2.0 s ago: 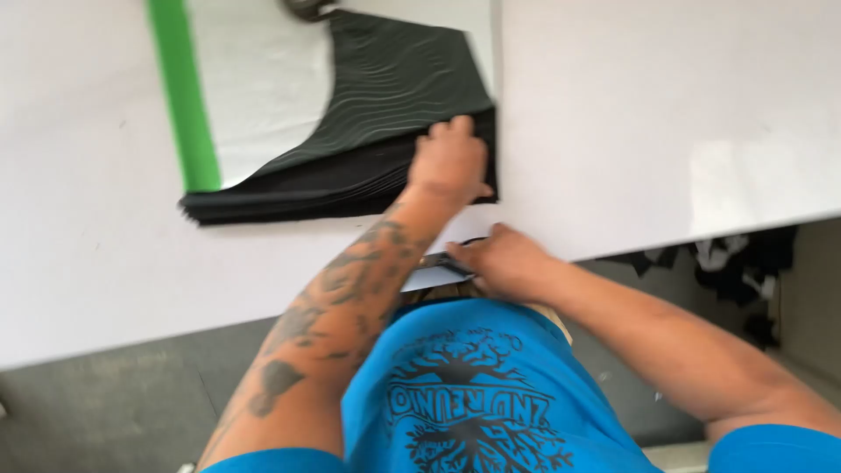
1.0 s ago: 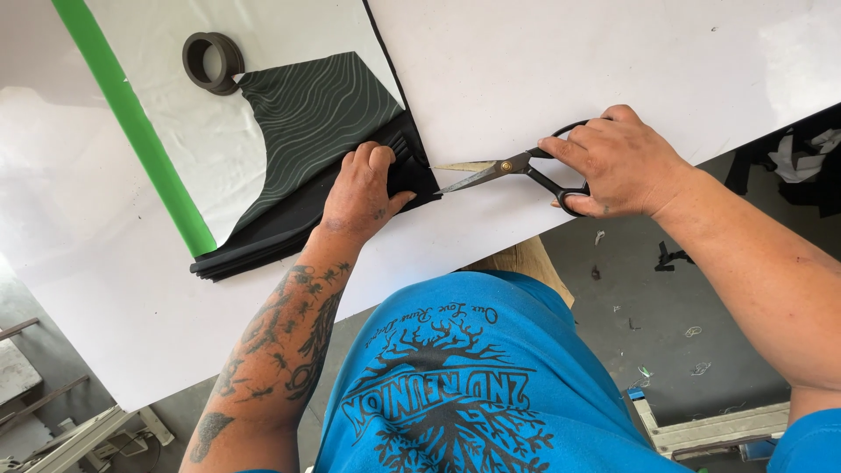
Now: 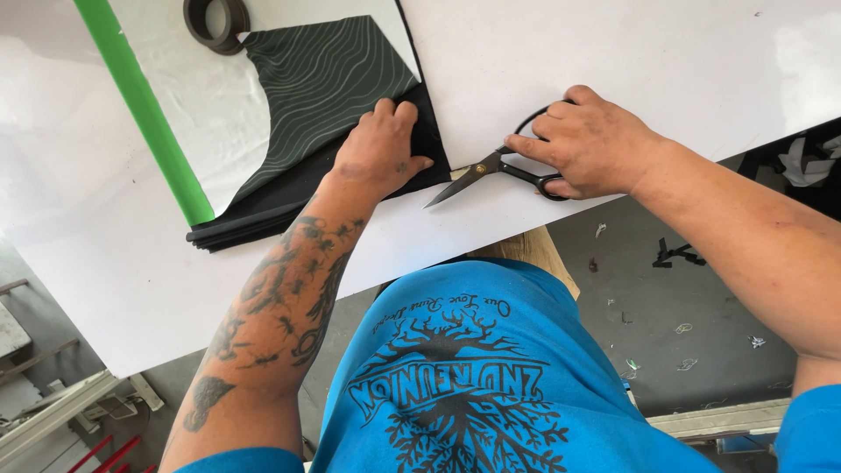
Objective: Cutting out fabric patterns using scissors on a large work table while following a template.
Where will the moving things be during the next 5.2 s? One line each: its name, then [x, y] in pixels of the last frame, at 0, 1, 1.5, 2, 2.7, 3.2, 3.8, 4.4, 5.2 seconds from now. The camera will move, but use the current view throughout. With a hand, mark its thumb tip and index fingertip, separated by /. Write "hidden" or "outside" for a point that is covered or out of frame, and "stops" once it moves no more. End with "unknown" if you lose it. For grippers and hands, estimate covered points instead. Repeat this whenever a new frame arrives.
black tailor's scissors: [490, 164] [333, 221] [214, 267] [466, 224] [498, 153] [481, 162] [450, 181] [283, 236] [466, 220]
stack of black fabric: [302, 191] [316, 182] [328, 176] [299, 189] [292, 188] [289, 188] [300, 186] [328, 179] [292, 191]
left hand: [426, 166]/[408, 130] [419, 110]/[430, 97] [413, 136]/[422, 102] [419, 179]/[399, 121] [421, 179]/[405, 114] [416, 168]/[405, 109] [430, 172]/[412, 99] [428, 133]/[436, 89] [415, 176]/[401, 95]
right hand: [548, 189]/[510, 139] [375, 245]/[362, 219] [252, 273]/[232, 258] [515, 254]/[491, 209] [556, 189]/[529, 126] [542, 186]/[504, 135] [501, 213]/[474, 163] [329, 262]/[300, 225] [517, 241]/[491, 205]

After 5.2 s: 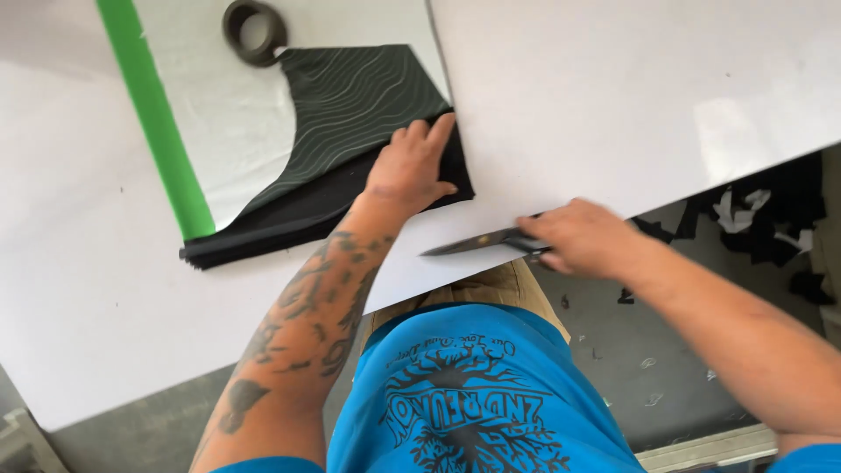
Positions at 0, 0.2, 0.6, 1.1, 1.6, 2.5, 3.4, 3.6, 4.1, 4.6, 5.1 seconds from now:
black tailor's scissors: [497, 238] [556, 206] [547, 165] [533, 171] [510, 180] [448, 216] [251, 296] [404, 263] [552, 174] [537, 164] [524, 180]
left hand: [452, 194]/[446, 117] [448, 188]/[447, 116] [445, 193]/[442, 122] [449, 210]/[447, 123] [452, 184]/[454, 122] [465, 196]/[454, 117] [452, 193]/[458, 111] [449, 193]/[440, 104] [437, 189]/[436, 108] [438, 193]/[437, 114] [439, 212]/[439, 120]
right hand: [548, 258]/[523, 224] [595, 248]/[588, 192] [577, 207]/[583, 151] [576, 200]/[567, 150] [564, 201]/[533, 151] [498, 247]/[475, 204] [284, 292]/[275, 289] [435, 265]/[413, 252] [591, 221]/[590, 160] [569, 206]/[573, 150] [574, 205]/[553, 152]

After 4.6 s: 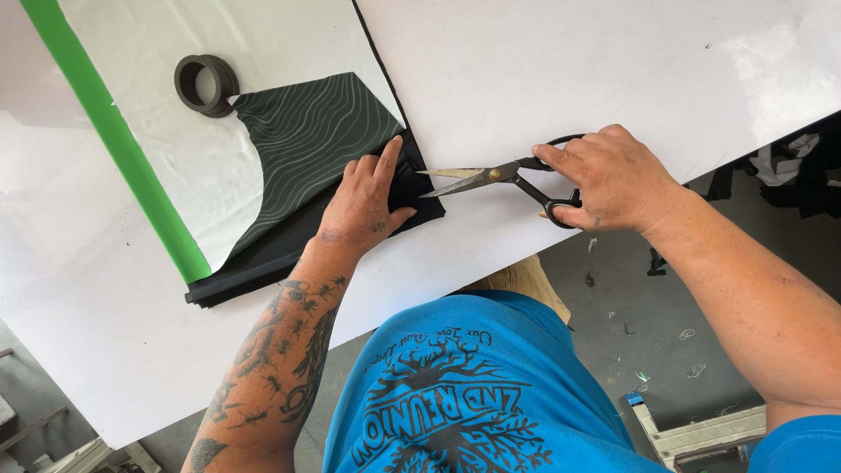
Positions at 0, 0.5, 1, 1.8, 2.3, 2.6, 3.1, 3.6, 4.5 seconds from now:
black tailor's scissors: [506, 172] [495, 190] [476, 197] [425, 229] [258, 294] [215, 331] [478, 244] [519, 193] [477, 200]
stack of black fabric: [302, 240] [292, 243] [296, 242] [303, 237] [323, 227] [333, 226] [298, 240] stops
left hand: [410, 215]/[395, 139] [411, 234]/[397, 145] [413, 206]/[408, 140] [429, 208]/[426, 136] [424, 199]/[428, 121] [431, 208]/[434, 125] [411, 210]/[396, 140] [405, 223]/[388, 155] [418, 212]/[400, 141]
right hand: [544, 212]/[542, 153] [550, 210]/[520, 158] [532, 211]/[494, 169] [478, 250]/[443, 213] [299, 319]/[275, 285] [257, 324]/[234, 318] [523, 274]/[499, 228] [567, 230]/[550, 173] [533, 218]/[498, 176]

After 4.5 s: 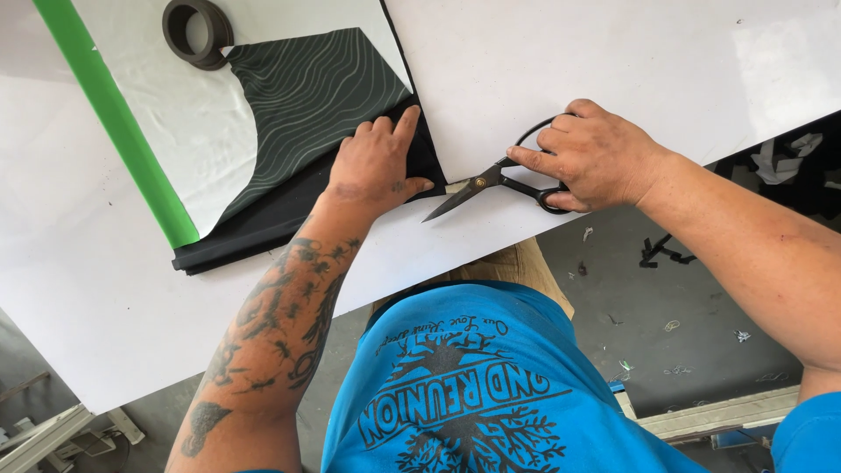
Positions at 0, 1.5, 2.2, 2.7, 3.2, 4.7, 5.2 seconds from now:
black tailor's scissors: [489, 177] [191, 290] [545, 187] [511, 159] [482, 173] [307, 256] [200, 313]
stack of black fabric: [302, 208] [274, 221] [290, 225] [301, 217] [290, 216] [290, 223] [285, 228]
left hand: [428, 187]/[413, 110] [421, 148]/[423, 98] [409, 188]/[400, 117] [416, 195]/[399, 120] [395, 167]/[392, 150] [436, 140]/[447, 121] [443, 182]/[441, 127]
right hand: [546, 199]/[513, 154] [244, 286]/[224, 275] [589, 233]/[579, 168] [554, 198]/[548, 135] [539, 193]/[508, 137] [364, 286]/[344, 246] [261, 315]/[232, 292]

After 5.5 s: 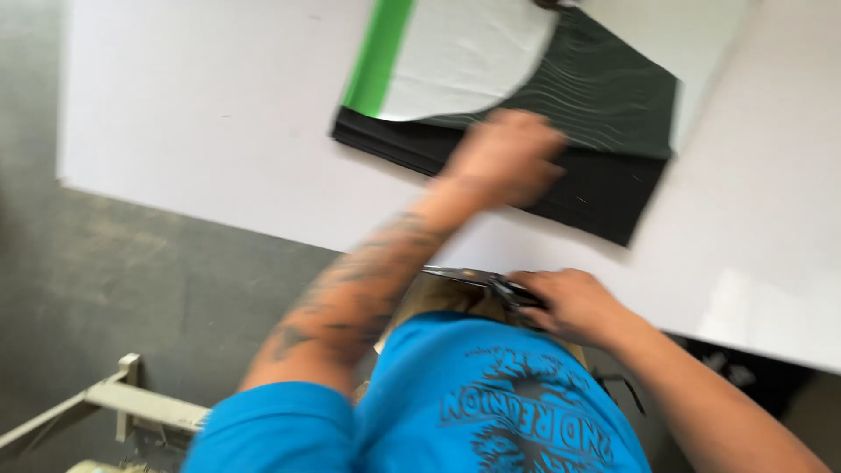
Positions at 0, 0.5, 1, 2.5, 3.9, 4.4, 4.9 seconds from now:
black tailor's scissors: [489, 281] [820, 253] [830, 256] [830, 256] [830, 256] [809, 250] [755, 289]
white and green patterned fabric template: [532, 55] [532, 55] [532, 55] [550, 68] [550, 99] [522, 114] [522, 114]
left hand: [553, 170]/[540, 158] [429, 175]/[426, 149] [527, 232]/[524, 204] [532, 274]/[534, 248] [404, 127]/[386, 109] [446, 253]/[443, 245] [455, 254]/[458, 254]
right hand: [546, 297]/[542, 260] [783, 295]/[817, 278] [590, 260]/[619, 227] [702, 195]/[731, 180] [601, 231]/[619, 201] [766, 285]/[790, 279] [720, 317]/[724, 313]

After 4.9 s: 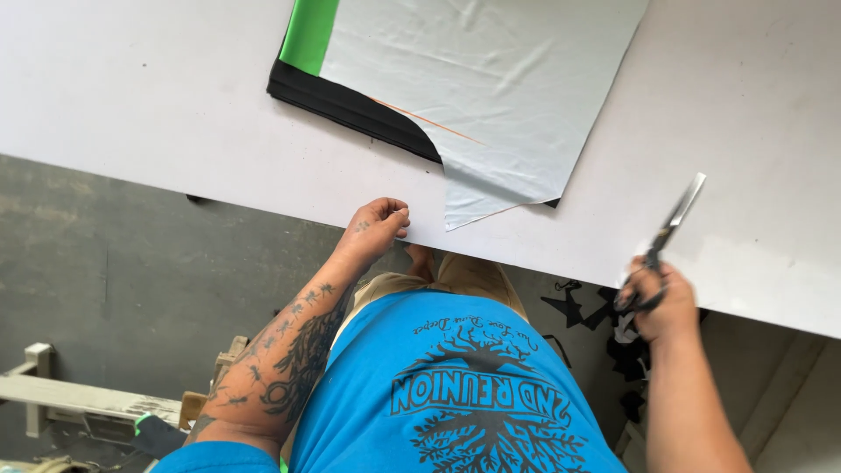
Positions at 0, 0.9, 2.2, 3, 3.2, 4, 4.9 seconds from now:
black tailor's scissors: [660, 242] [457, 221] [458, 190] [463, 175] [465, 170] [450, 135] [396, 99]
stack of black fabric: [368, 116] [368, 116] [360, 111] [354, 111] [354, 110] [354, 107] [351, 101]
left hand: [405, 211]/[409, 213] [427, 177]/[432, 181] [431, 150]/[436, 158] [430, 151]/[433, 161] [426, 152]/[431, 160] [420, 152]/[427, 157] [416, 150]/[427, 156]
right hand: [632, 267]/[636, 263] [446, 254]/[461, 246] [454, 220]/[466, 214] [469, 207]/[475, 199] [477, 203]/[479, 194] [461, 161]/[462, 151] [410, 115]/[417, 121]

